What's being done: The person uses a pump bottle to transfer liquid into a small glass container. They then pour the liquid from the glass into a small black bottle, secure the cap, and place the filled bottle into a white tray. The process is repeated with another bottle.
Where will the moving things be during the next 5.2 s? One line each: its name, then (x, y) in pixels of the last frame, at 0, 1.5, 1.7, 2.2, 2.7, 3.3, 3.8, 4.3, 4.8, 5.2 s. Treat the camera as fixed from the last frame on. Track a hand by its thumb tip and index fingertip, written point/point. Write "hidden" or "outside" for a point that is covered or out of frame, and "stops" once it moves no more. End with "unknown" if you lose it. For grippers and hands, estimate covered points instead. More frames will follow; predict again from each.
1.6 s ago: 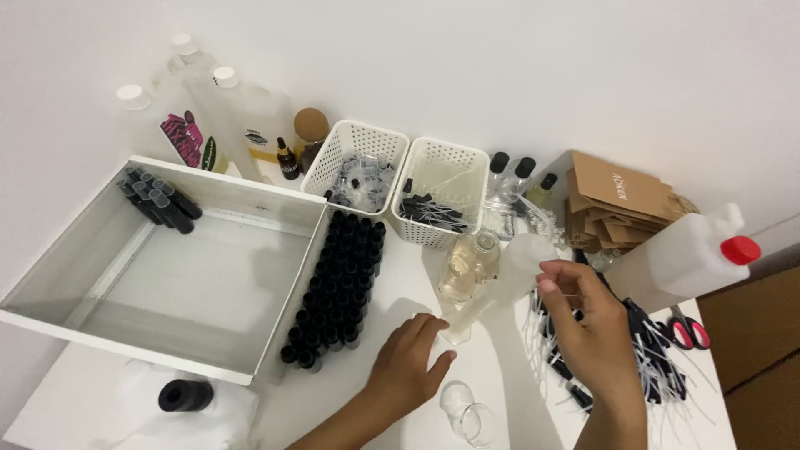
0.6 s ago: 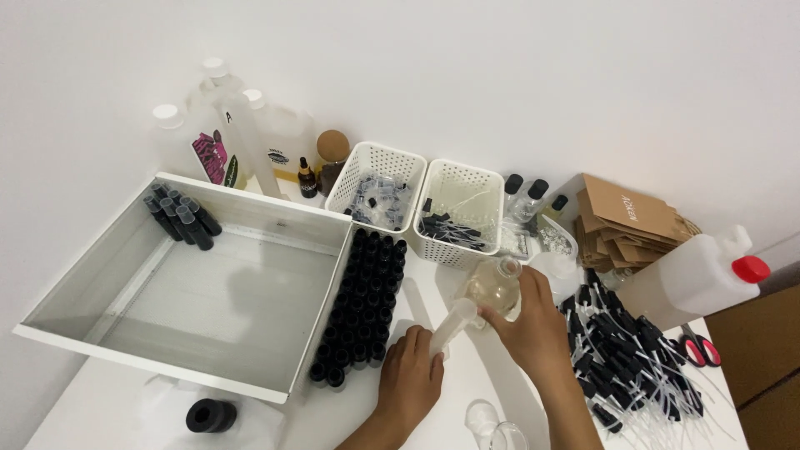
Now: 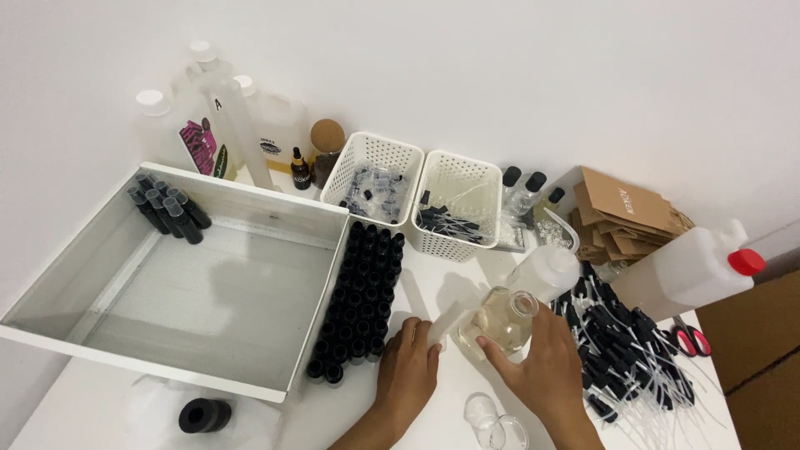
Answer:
clear glass bottle of pale yellow liquid: (502, 321) (537, 336) (538, 333) (538, 335) (540, 332) stops
translucent plastic measuring cylinder: (448, 321) (467, 320) stops
right hand: (483, 343)/(523, 304) (538, 371)/(536, 297) (538, 369)/(531, 300) (536, 373)/(522, 304) (542, 371)/(521, 300) (547, 372)/(520, 300) (550, 373)/(519, 299) stops

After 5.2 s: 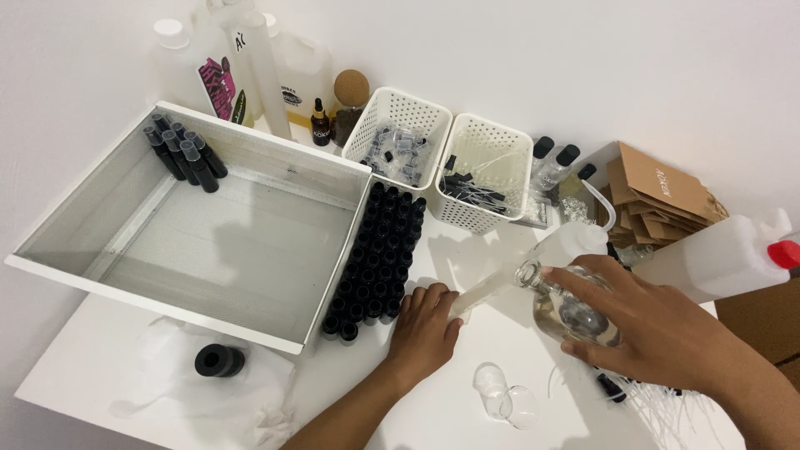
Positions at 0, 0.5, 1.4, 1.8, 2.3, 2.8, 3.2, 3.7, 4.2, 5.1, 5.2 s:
clear glass bottle of pale yellow liquid: (570, 306) (570, 306) (569, 306) (560, 309) (530, 299) (521, 278) (504, 254) (507, 246) stops
plastic squeeze bottle with curved spout: (572, 243) (572, 243) (572, 243) (572, 243) (572, 243) (572, 243) (572, 243) (572, 243) (577, 250) (618, 358) (614, 358)
right hand: (574, 348)/(546, 270) (574, 349)/(547, 270) (570, 345)/(546, 271) (555, 349)/(549, 278) (508, 323)/(550, 269) (499, 304)/(542, 248) (505, 287)/(543, 232) (615, 277)/(626, 274) (553, 264)/(604, 237) (611, 389)/(639, 313) (606, 389)/(633, 312)

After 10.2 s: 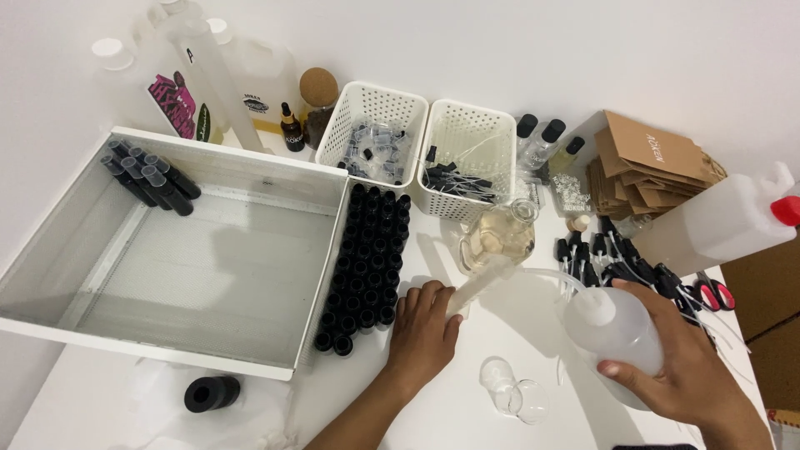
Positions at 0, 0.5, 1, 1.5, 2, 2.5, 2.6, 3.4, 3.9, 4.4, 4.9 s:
plastic squeeze bottle with curved spout: (612, 339) (607, 297) (571, 247) (560, 237) stops
translucent plastic measuring cylinder: (478, 284) (477, 284) (476, 287) (479, 289) (478, 286) (478, 284) (478, 285) (484, 282) (484, 282) (486, 283) (564, 279)
small clear glass beaker: (512, 390) (512, 390) (512, 390) (512, 390) (512, 390) (516, 394) (516, 391) (519, 336) (492, 344) (447, 319) (451, 308)
left hand: (458, 318)/(452, 291) (459, 318)/(452, 292) (459, 317)/(453, 289) (464, 319)/(453, 289) (462, 321)/(451, 287) (458, 321)/(451, 289) (463, 323)/(452, 290) (469, 339)/(462, 306) (499, 364)/(482, 321) (461, 339)/(445, 295) (463, 330)/(443, 288)
right hand: (608, 364)/(622, 285) (600, 323)/(660, 274) (553, 265)/(603, 236) (571, 257)/(629, 227) (561, 431)/(528, 362) (516, 426)/(509, 379) (514, 423)/(511, 379) (506, 359)/(517, 323) (476, 371)/(494, 327) (500, 307)/(518, 265) (555, 287)/(563, 266)

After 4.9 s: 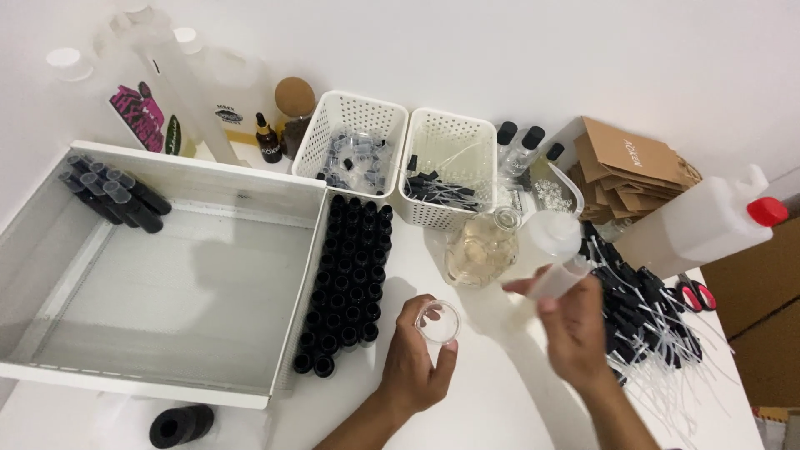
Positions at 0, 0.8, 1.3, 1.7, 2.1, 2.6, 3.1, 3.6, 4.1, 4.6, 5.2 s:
translucent plastic measuring cylinder: (550, 289) (541, 317) (535, 321) (533, 322) (532, 320) (532, 319) (530, 319) (531, 317) (533, 316) (522, 318) (512, 331)
small clear glass beaker: (436, 323) (460, 326) stops
left hand: (450, 344)/(428, 301) (465, 350)/(450, 307) (464, 349)/(453, 308) stops
right hand: (542, 297)/(549, 275) (552, 332)/(545, 310) (547, 335)/(541, 318) (546, 337)/(541, 320) (544, 335)/(543, 321) (544, 333)/(544, 320) (542, 334)/(545, 322) (542, 332)/(553, 325) (544, 331)/(552, 320) (526, 334)/(548, 323) (518, 348)/(534, 328)

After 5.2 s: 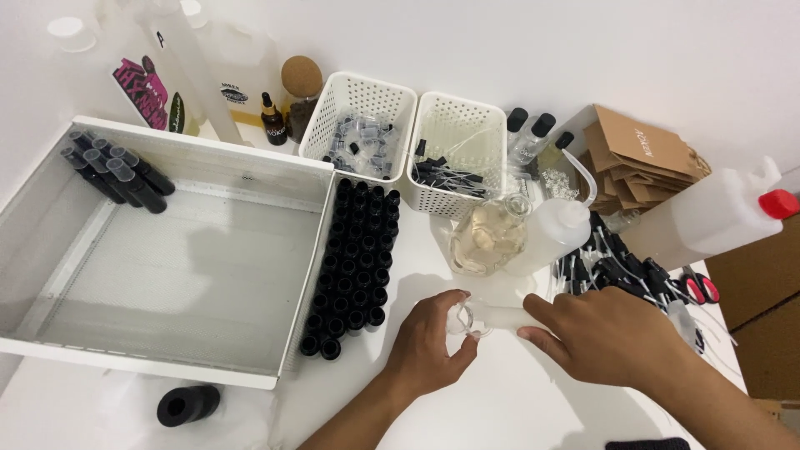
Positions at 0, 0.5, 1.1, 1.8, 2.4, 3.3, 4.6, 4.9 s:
translucent plastic measuring cylinder: (519, 319) (617, 294) (531, 277) stops
small clear glass beaker: (466, 319) (462, 312) (466, 311) (517, 326) (520, 338) (519, 342) (547, 340) (541, 346)
small black bottle: hidden hidden hidden hidden hidden (436, 357) (449, 319) (472, 339)
left hand: (473, 337)/(463, 295) (472, 334)/(458, 290) (476, 333)/(461, 287) (502, 369)/(506, 333) (387, 329)/(382, 320) (423, 368)/(421, 360) (455, 333)/(450, 303) (466, 349)/(480, 323)
right hand: (524, 336)/(541, 316) (621, 307)/(605, 277) (540, 296)/(561, 263) (511, 350)/(527, 306) (513, 360)/(525, 318) (512, 364)/(522, 323) (543, 363)/(545, 316) (539, 372)/(543, 320)

